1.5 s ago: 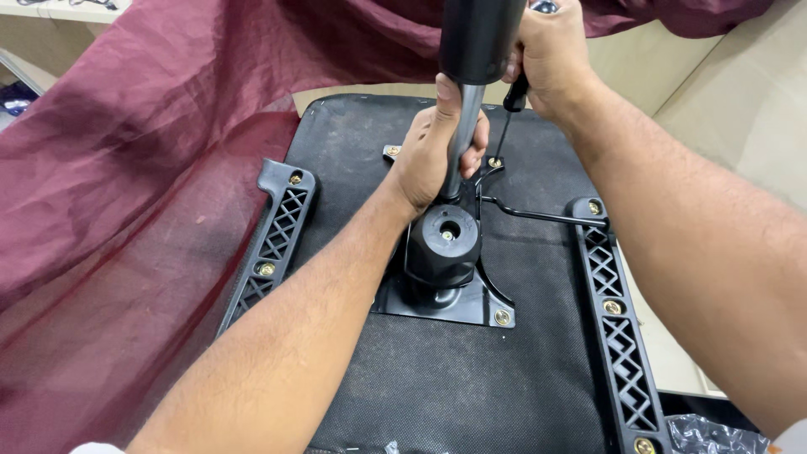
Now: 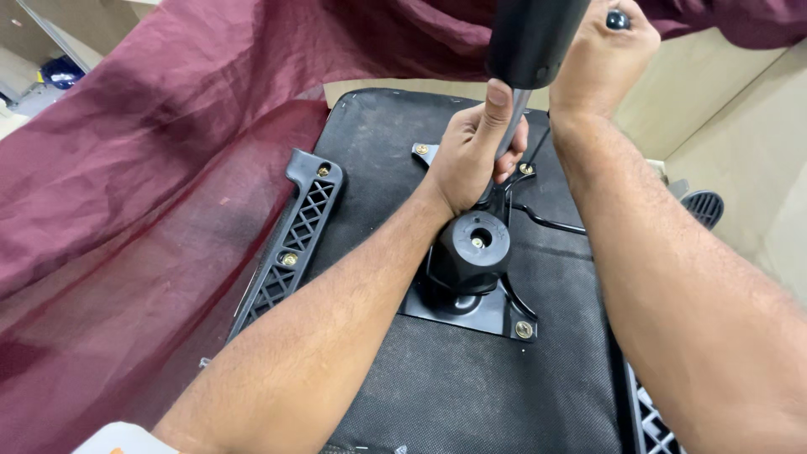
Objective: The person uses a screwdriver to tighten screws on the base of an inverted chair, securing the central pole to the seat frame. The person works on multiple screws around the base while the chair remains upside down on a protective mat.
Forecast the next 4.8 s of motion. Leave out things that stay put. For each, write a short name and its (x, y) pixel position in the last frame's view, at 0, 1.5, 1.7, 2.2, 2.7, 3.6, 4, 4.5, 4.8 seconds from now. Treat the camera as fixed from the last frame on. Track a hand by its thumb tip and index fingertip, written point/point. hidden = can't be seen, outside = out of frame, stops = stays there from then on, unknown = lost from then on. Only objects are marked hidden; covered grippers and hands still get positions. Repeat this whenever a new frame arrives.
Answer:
black-handled screwdriver: (570, 101) (674, 246) (674, 261) (644, 306) (605, 295) (575, 295) (571, 281) (442, 266) (426, 263)
left hand: (492, 93)/(513, 150) (512, 111)/(524, 146) (508, 112)/(513, 142) (462, 174)/(452, 158) (502, 241)/(473, 198) (504, 229)/(494, 217) (492, 218)/(497, 208) (403, 212)/(418, 209) (398, 243)/(411, 236)
right hand: (606, 1)/(588, 35) (795, 127)/(734, 194) (799, 150)/(740, 211) (735, 210)/(709, 266) (666, 204)/(645, 256) (636, 218)/(595, 260) (646, 194)/(602, 236) (478, 178)/(455, 226) (461, 169)/(438, 218)

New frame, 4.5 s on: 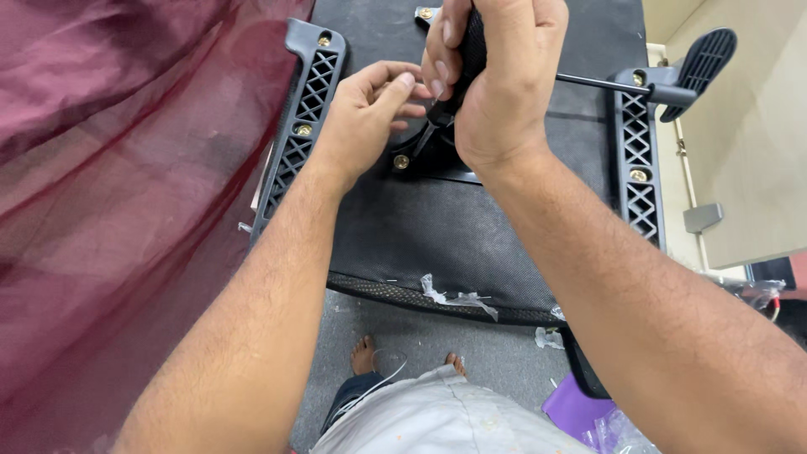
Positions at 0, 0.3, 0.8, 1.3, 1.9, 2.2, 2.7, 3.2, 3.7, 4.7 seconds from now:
black-handled screwdriver: (450, 101) (432, 102) (425, 104) (411, 73) (383, 66) (382, 58) outside outside outside outside
left hand: (407, 76)/(423, 77) (403, 116)/(415, 110) (398, 117)/(412, 109) (450, 108)/(428, 77) (431, 79)/(434, 82) (429, 71)/(432, 84) outside outside outside outside
right hand: outside/(464, 54) outside/(445, 49) outside/(428, 35) (358, 5)/(368, 57) (330, 30)/(335, 29) (331, 29)/(336, 9) outside outside outside outside

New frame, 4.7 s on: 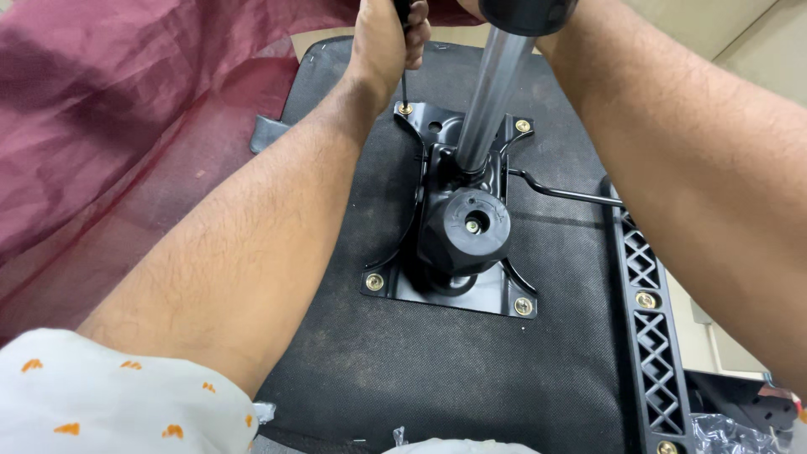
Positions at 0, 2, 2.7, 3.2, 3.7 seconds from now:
black-handled screwdriver: (402, 15) (576, 42) (568, 44) (575, 60) hidden
left hand: outside/(408, 23) (598, 56)/(604, 40) (601, 65)/(592, 63) (585, 81)/(597, 72) outside
right hand: (413, 12)/(418, 27) (597, 31)/(598, 39) (602, 34)/(605, 40) unknown

